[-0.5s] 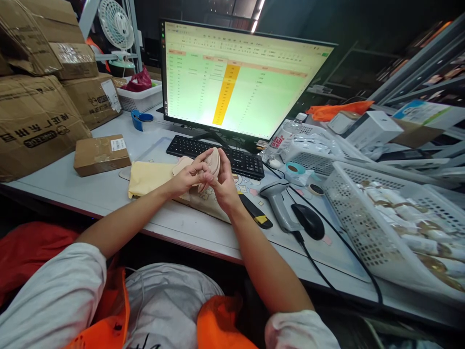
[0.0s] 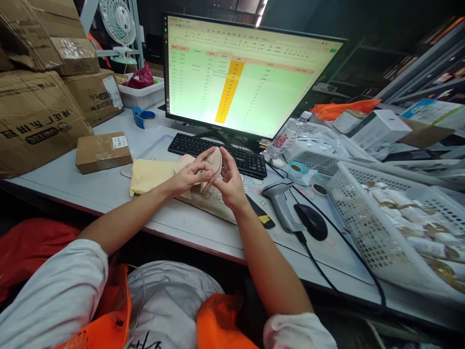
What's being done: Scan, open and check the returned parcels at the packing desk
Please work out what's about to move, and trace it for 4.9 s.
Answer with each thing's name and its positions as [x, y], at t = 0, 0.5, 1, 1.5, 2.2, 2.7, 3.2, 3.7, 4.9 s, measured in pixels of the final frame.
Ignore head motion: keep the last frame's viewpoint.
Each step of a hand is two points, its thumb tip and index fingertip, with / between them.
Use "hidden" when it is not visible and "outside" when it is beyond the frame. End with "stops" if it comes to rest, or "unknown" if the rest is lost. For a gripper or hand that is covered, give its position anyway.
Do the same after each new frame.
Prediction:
beige adhesive bra: [212, 166] [208, 165] [203, 169] [206, 169] [209, 166] [210, 168] [213, 162] [199, 148] [191, 148]
left hand: [214, 173]/[208, 180] [208, 158]/[202, 164] [214, 166]/[206, 173] [211, 163]/[204, 171] [216, 176]/[209, 176] [213, 171]/[207, 175] [193, 154]/[184, 159] [145, 121]/[149, 129] [138, 123]/[146, 122]
right hand: [207, 175]/[218, 145] [216, 169]/[226, 149] [205, 174]/[210, 181] [209, 172]/[216, 178] [215, 174]/[223, 181] [214, 176]/[222, 182] [241, 168]/[245, 175] [249, 164]/[258, 172] [260, 172]/[223, 170]

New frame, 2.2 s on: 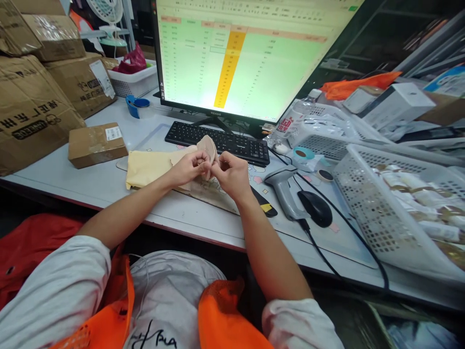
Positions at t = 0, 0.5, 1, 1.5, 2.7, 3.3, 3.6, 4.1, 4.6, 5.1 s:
beige adhesive bra: [207, 154] [207, 157] [208, 151] [192, 135] [166, 132] [156, 138] [152, 138] [192, 156] [198, 146] [208, 149]
left hand: [214, 165]/[207, 166] [212, 160]/[205, 165] [190, 142]/[180, 149] [134, 108]/[141, 117] [126, 110]/[136, 109] [127, 120]/[140, 112] [129, 120]/[138, 109] unknown
right hand: [213, 163]/[222, 170] [212, 165]/[221, 171] [241, 156]/[246, 163] [250, 151]/[260, 159] [261, 159]/[222, 159] [237, 169]/[270, 120] [239, 167]/[270, 117] [227, 170]/[226, 156] [236, 161]/[234, 151] [228, 155]/[231, 150]

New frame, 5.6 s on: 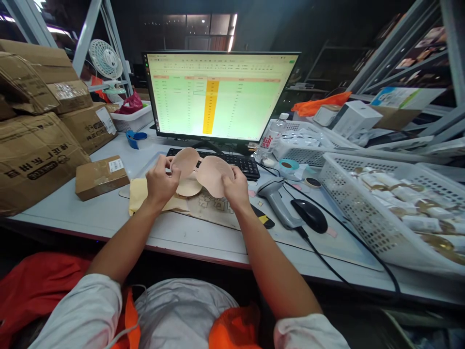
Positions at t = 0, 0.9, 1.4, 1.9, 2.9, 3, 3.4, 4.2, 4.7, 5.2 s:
beige adhesive bra: [199, 171] [207, 177] [206, 175] [207, 170] [216, 187] [212, 200] stops
beige adhesive bra: [189, 187] [189, 187] [189, 187] [189, 187] [191, 181] [194, 184] [200, 189] [205, 180] [191, 171] [186, 177]
left hand: [174, 168]/[171, 169] [192, 176]/[193, 170] [187, 174]/[188, 168] [215, 198]/[214, 187] [183, 176]/[185, 171] [186, 174]/[189, 168] [204, 185]/[196, 181] [200, 183]/[199, 185] [142, 147]/[145, 150] [135, 147]/[140, 153]
right hand: [224, 175]/[223, 169] [217, 177]/[215, 168] [214, 177]/[213, 167] [224, 163]/[205, 167] [222, 176]/[224, 164] [216, 173]/[214, 165] [210, 178]/[210, 185] [203, 176]/[205, 170] [209, 182]/[211, 175] [222, 191]/[205, 177]

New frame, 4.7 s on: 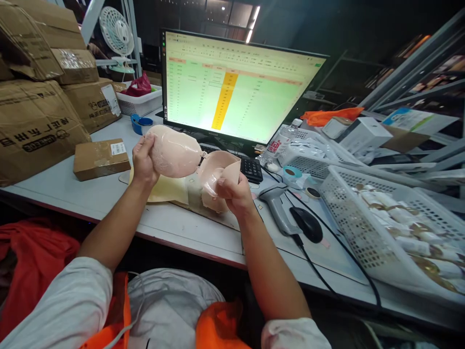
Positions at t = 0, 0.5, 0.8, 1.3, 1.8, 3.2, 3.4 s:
beige adhesive bra: [214, 203] [214, 203] [214, 203] [214, 203] [214, 203] [215, 164] [215, 163]
beige adhesive bra: [199, 165] [194, 171] [194, 172] [198, 168] [243, 157] [215, 177] [214, 177]
left hand: [153, 132]/[154, 136] [145, 131]/[149, 139] [144, 130]/[149, 138] [205, 179]/[213, 168] [208, 177]/[207, 166] [206, 175]/[200, 155] [207, 177]/[199, 155]
right hand: [218, 179]/[220, 172] [233, 190]/[215, 173] [239, 188]/[213, 174] [226, 168]/[202, 168] [253, 162]/[261, 152] [221, 176]/[222, 169] [221, 177]/[223, 167]

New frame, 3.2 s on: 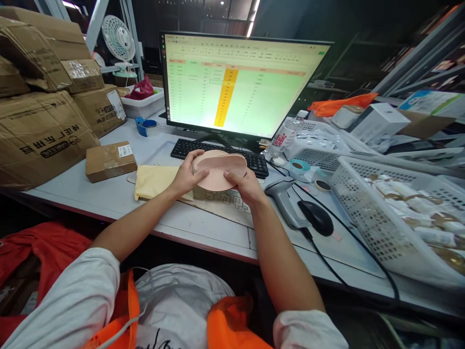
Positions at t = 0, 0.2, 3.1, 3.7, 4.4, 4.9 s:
yellow padded envelope: [160, 181] [160, 181] [167, 187] [185, 200] stops
left hand: [210, 171]/[203, 152] [211, 173]/[202, 153] [167, 180]/[166, 173] [190, 154]/[188, 148] [196, 155]/[194, 149] [196, 155]/[193, 149]
right hand: [224, 172]/[225, 164] [224, 173]/[227, 163] [389, 208]/[385, 203] [310, 211]/[310, 200] [308, 214]/[308, 206] [308, 214]/[308, 206]

